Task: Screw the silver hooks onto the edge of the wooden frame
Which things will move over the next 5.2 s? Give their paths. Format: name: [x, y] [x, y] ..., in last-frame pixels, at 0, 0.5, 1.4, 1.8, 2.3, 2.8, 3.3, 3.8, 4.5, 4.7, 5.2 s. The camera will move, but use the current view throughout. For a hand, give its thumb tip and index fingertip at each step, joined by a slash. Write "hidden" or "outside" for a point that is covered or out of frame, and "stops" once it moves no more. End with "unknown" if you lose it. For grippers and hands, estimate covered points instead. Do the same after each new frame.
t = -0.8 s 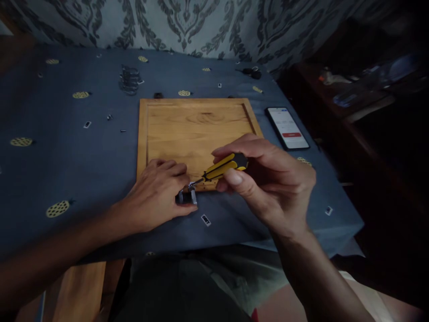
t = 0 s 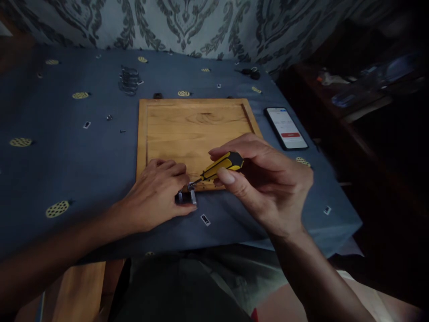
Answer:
right hand: [209, 170]/[211, 162] [199, 174]/[227, 171] [203, 177]/[221, 171] [230, 161]/[234, 162] [209, 171]/[223, 168] [208, 175]/[232, 176] [216, 180]/[240, 178] [212, 175]/[236, 176] [244, 169]/[238, 155] [250, 170]/[245, 155] [235, 172]/[230, 160]

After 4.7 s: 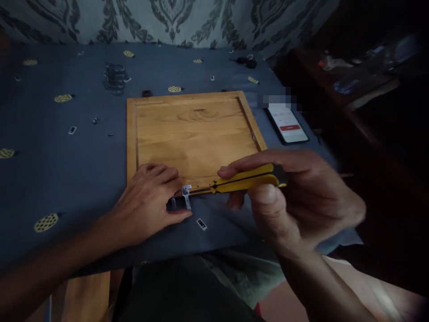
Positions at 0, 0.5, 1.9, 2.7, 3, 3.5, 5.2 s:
right hand: [240, 182]/[233, 165] [224, 182]/[218, 169] [208, 203]/[202, 176] [206, 201]/[204, 181] [191, 208]/[224, 197] [214, 200]/[208, 173] [247, 195]/[251, 165]

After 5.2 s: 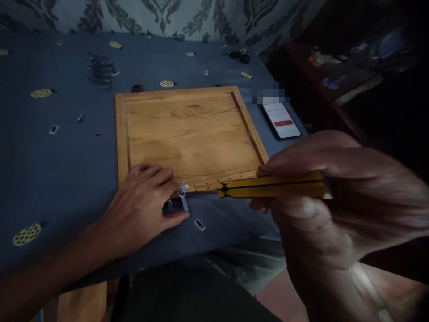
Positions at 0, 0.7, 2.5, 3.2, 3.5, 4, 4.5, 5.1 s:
right hand: [250, 197]/[256, 165] [217, 202]/[219, 185] [241, 203]/[253, 177] [225, 206]/[226, 188] [224, 195]/[231, 178] [209, 206]/[215, 184] [195, 194]/[207, 183] [175, 200]/[205, 178]

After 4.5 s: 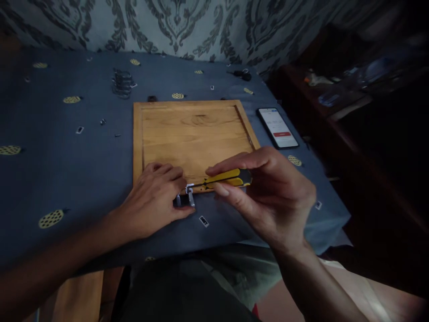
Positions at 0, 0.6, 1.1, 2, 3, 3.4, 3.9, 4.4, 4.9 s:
right hand: [207, 184]/[218, 174] [196, 181]/[216, 170] [207, 178]/[195, 159] [206, 187]/[183, 163] [208, 195]/[186, 171] [212, 189]/[195, 170] [215, 181]/[214, 159] [206, 179]/[210, 165] [242, 171]/[245, 146]

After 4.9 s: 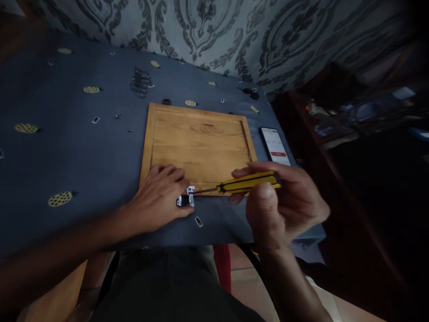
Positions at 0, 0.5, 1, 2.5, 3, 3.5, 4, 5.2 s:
left hand: [191, 205]/[184, 194] [190, 205]/[185, 193] [190, 204]/[186, 193] [187, 203]/[186, 191] [187, 203]/[185, 192] [184, 200]/[187, 192] [183, 200]/[187, 192] [189, 204]/[185, 193]
right hand: [245, 182]/[251, 163] [231, 179]/[233, 163] [223, 180]/[223, 164] [212, 177]/[215, 169] [204, 177]/[212, 166] [211, 177]/[206, 172] [212, 179]/[202, 161] [208, 176]/[215, 170]

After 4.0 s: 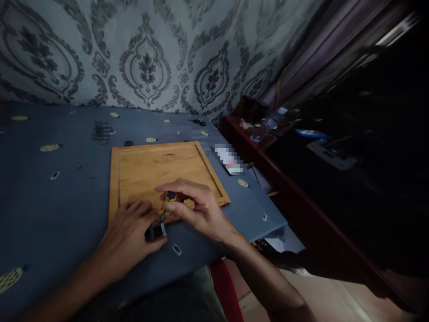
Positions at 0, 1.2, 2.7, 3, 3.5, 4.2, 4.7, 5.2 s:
right hand: [162, 206]/[153, 193] [161, 204]/[167, 197] [166, 206]/[172, 200] [167, 203]/[172, 197] [162, 210]/[166, 201] [173, 199]/[168, 192] [174, 201]/[171, 195] [171, 202]/[168, 200]

